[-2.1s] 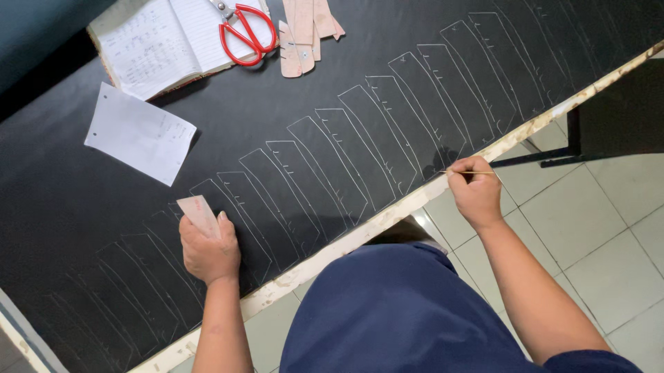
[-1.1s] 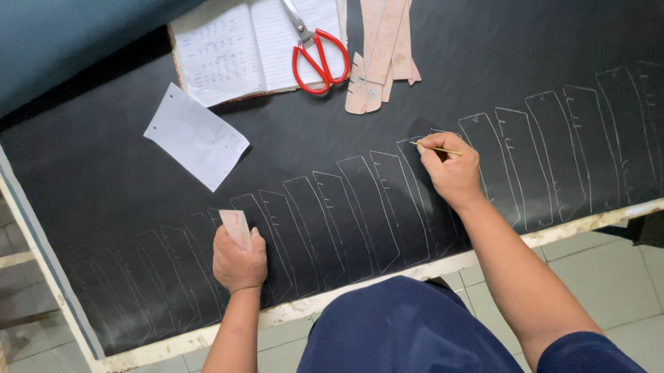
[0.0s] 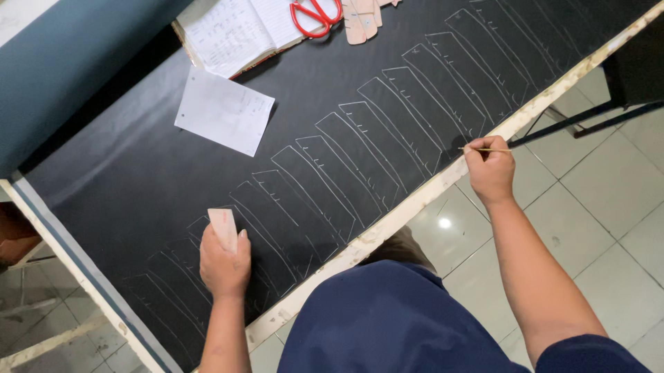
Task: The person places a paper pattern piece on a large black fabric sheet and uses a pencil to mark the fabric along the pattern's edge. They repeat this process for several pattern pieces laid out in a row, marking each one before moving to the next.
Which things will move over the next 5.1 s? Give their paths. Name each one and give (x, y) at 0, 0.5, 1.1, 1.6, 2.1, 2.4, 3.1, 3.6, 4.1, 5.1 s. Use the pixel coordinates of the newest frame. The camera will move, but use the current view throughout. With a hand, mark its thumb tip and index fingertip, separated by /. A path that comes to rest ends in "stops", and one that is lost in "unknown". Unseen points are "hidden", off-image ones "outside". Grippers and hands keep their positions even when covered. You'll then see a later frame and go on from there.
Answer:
pink notched pattern piece: (226, 236) (230, 232) (231, 231) (232, 230) (231, 233) (231, 235) (194, 242) stops
thin gold marking pencil: (486, 149) (493, 141) (395, 75) (401, 73) (444, 179) (443, 184) (388, 149) (346, 113) (358, 137) (400, 214)
left hand: (244, 233)/(215, 221) (246, 230)/(216, 219) (248, 230)/(220, 218) (246, 228)/(220, 216) (247, 229)/(219, 221) (249, 235)/(220, 221) (213, 239)/(181, 227) stops
right hand: (469, 148)/(475, 147) (472, 139)/(478, 136) (380, 78)/(383, 75) (388, 78)/(390, 76) (427, 180)/(431, 177) (425, 183)/(430, 182) (372, 151)/(373, 148) (331, 114)/(335, 113) (341, 140)/(345, 138) (386, 217)/(388, 213)

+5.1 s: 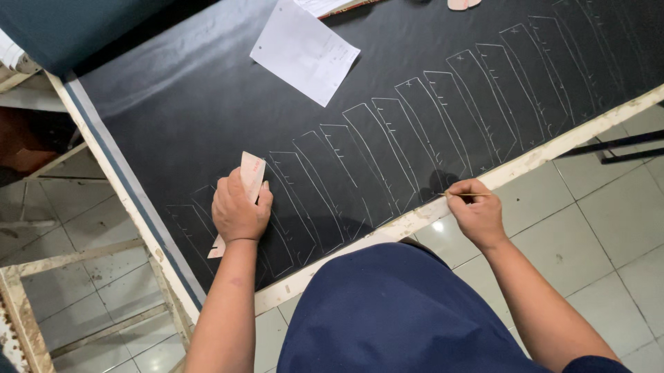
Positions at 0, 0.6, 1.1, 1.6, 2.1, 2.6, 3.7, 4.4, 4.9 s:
pink notched pattern piece: (249, 184) (249, 182) (247, 182) (229, 184) (164, 195) (143, 189) (140, 186) stops
thin gold marking pencil: (465, 195) (379, 105) (381, 106) (408, 224) (404, 231) (350, 186) (344, 225) (351, 255) (272, 182)
left hand: (266, 187)/(240, 169) (265, 186)/(237, 168) (262, 185)/(236, 168) (244, 194)/(230, 176) (183, 202)/(154, 183) (160, 191)/(141, 178) (159, 190)/(139, 181) stops
right hand: (449, 195)/(451, 191) (364, 107)/(367, 104) (369, 107)/(370, 105) (392, 223)/(396, 220) (389, 228)/(393, 225) (339, 186)/(340, 182) (330, 227)/(334, 224) (339, 254)/(339, 251) (261, 185)/(261, 179)

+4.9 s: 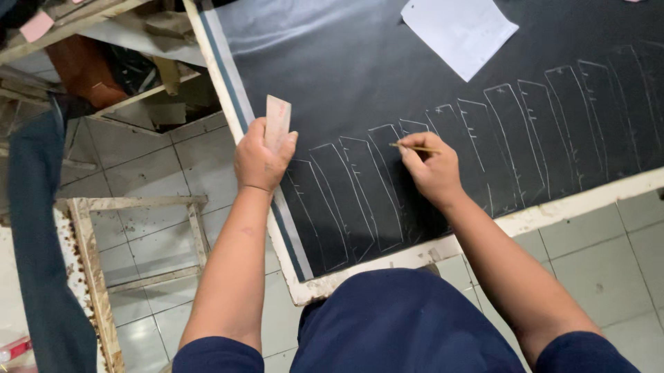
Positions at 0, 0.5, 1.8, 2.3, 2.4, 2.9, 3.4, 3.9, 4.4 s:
thin gold marking pencil: (416, 148) (404, 133) (419, 229) (343, 146) (343, 147) (354, 167) (354, 252) (352, 259) (362, 240)
left hand: (295, 134)/(272, 124) (295, 133)/(273, 127) (286, 130)/(269, 127) (281, 122)/(268, 124) stops
right hand: (403, 149)/(403, 144) (391, 134)/(391, 130) (406, 233)/(405, 230) (329, 147)/(331, 142) (330, 148)/(331, 142) (344, 171)/(342, 168) (348, 261)/(346, 257) (347, 265)/(346, 262) (363, 238)/(363, 242)

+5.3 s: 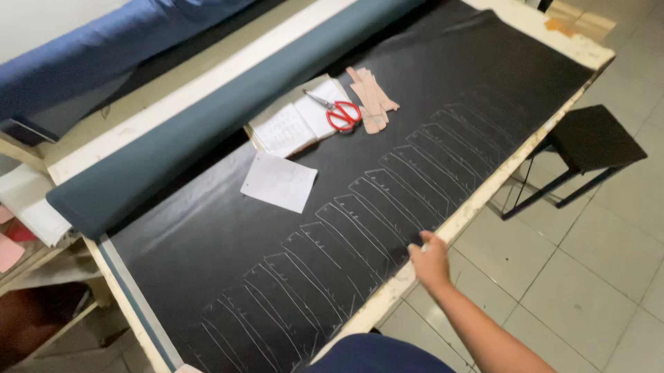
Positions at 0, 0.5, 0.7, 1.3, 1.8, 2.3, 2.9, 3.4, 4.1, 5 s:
pink notched pattern piece: (187, 369) outside outside outside outside outside outside (201, 351) (134, 245) (188, 274)
thin gold marking pencil: (425, 247) (460, 213) (474, 200) hidden hidden (508, 234) hidden hidden hidden hidden
black fabric sheet: (348, 186) (361, 187) (363, 191) (358, 190) (360, 204) (361, 246) (326, 205) stops
teal-backed fabric roll: (223, 119) (223, 119) (223, 119) (223, 119) (223, 119) (223, 119) (223, 119) (223, 119) (206, 134) (118, 109)
open notebook: (301, 117) (301, 117) (301, 117) (301, 117) (301, 117) (301, 117) (301, 117) (301, 117) (301, 117) (325, 153)
red-handled scissors: (336, 112) (336, 112) (336, 112) (336, 112) (336, 112) (336, 112) (336, 112) (336, 112) hidden (353, 141)
left hand: (204, 325)/(197, 328) (209, 353)/(210, 356) (205, 365)/(208, 367) outside outside outside outside (187, 336)/(189, 338) (119, 236)/(113, 230) (172, 255)/(176, 259)
right hand: (411, 241)/(424, 228) (448, 193)/(453, 202) (455, 194)/(464, 194) (466, 179)/(466, 189) (475, 197)/(483, 200) (486, 231)/(495, 236) (500, 217)/(508, 210) (307, 200)/(300, 181) (249, 156)/(217, 126) (341, 176)/(339, 156)

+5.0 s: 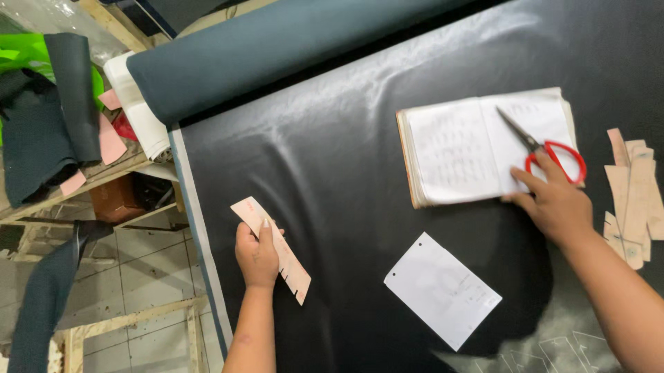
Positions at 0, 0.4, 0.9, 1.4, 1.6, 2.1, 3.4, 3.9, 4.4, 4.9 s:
pink notched pattern piece: (275, 249) (277, 248) (277, 258) outside outside outside (280, 316) (276, 320) stops
open notebook: (486, 148) (465, 72) (448, 69) stops
red-handled scissors: (543, 151) (503, 61) (501, 61) (501, 61) (501, 61) hidden hidden hidden hidden hidden
white paper sheet: (442, 291) (442, 291) (431, 287) (439, 285) (436, 271) (428, 189) (374, 230) stops
left hand: (264, 221)/(266, 224) (268, 222)/(271, 225) (268, 233)/(270, 228) (310, 353)/(312, 349) outside outside (274, 353)/(270, 326) (279, 360)/(277, 336) stops
right hand: (505, 199)/(515, 170) (472, 112)/(475, 87) (439, 281)/(446, 258) (457, 275)/(466, 240) (450, 264)/(477, 230) (450, 185)/(474, 172) (298, 353)/(312, 334) (303, 358)/(297, 331) stops

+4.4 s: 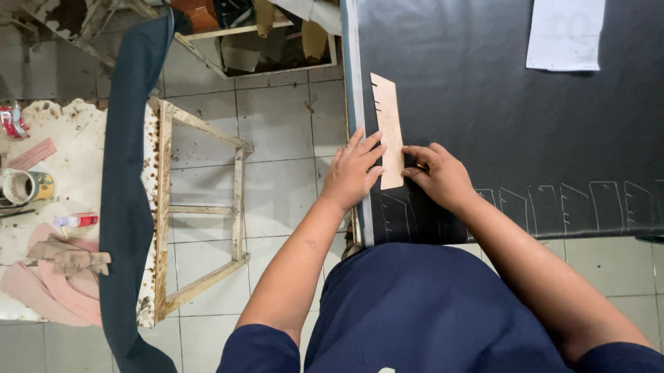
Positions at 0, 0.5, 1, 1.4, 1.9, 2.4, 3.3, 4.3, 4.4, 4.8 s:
pink notched pattern piece: (389, 132) (389, 131) (391, 126) (394, 113) (396, 122) (393, 119) (392, 116) (386, 132) stops
thin gold marking pencil: hidden hidden hidden hidden hidden hidden hidden (407, 161) (408, 179) (411, 188)
left hand: (382, 171)/(385, 148) (382, 170)/(386, 146) (398, 167)/(395, 149) (420, 184)/(416, 172) (416, 161)/(407, 154) (416, 147)/(393, 127) (410, 150)/(400, 140) (389, 173)/(390, 144) (390, 171)/(391, 143) (389, 172)/(390, 131)
right hand: (406, 172)/(405, 149) (406, 171)/(405, 148) (415, 128)/(411, 121) (381, 141)/(387, 139) (385, 95)/(390, 93) (385, 91)/(389, 89) (375, 66)/(380, 64) (409, 166)/(410, 162) (408, 184)/(410, 178) (411, 193)/(412, 187)

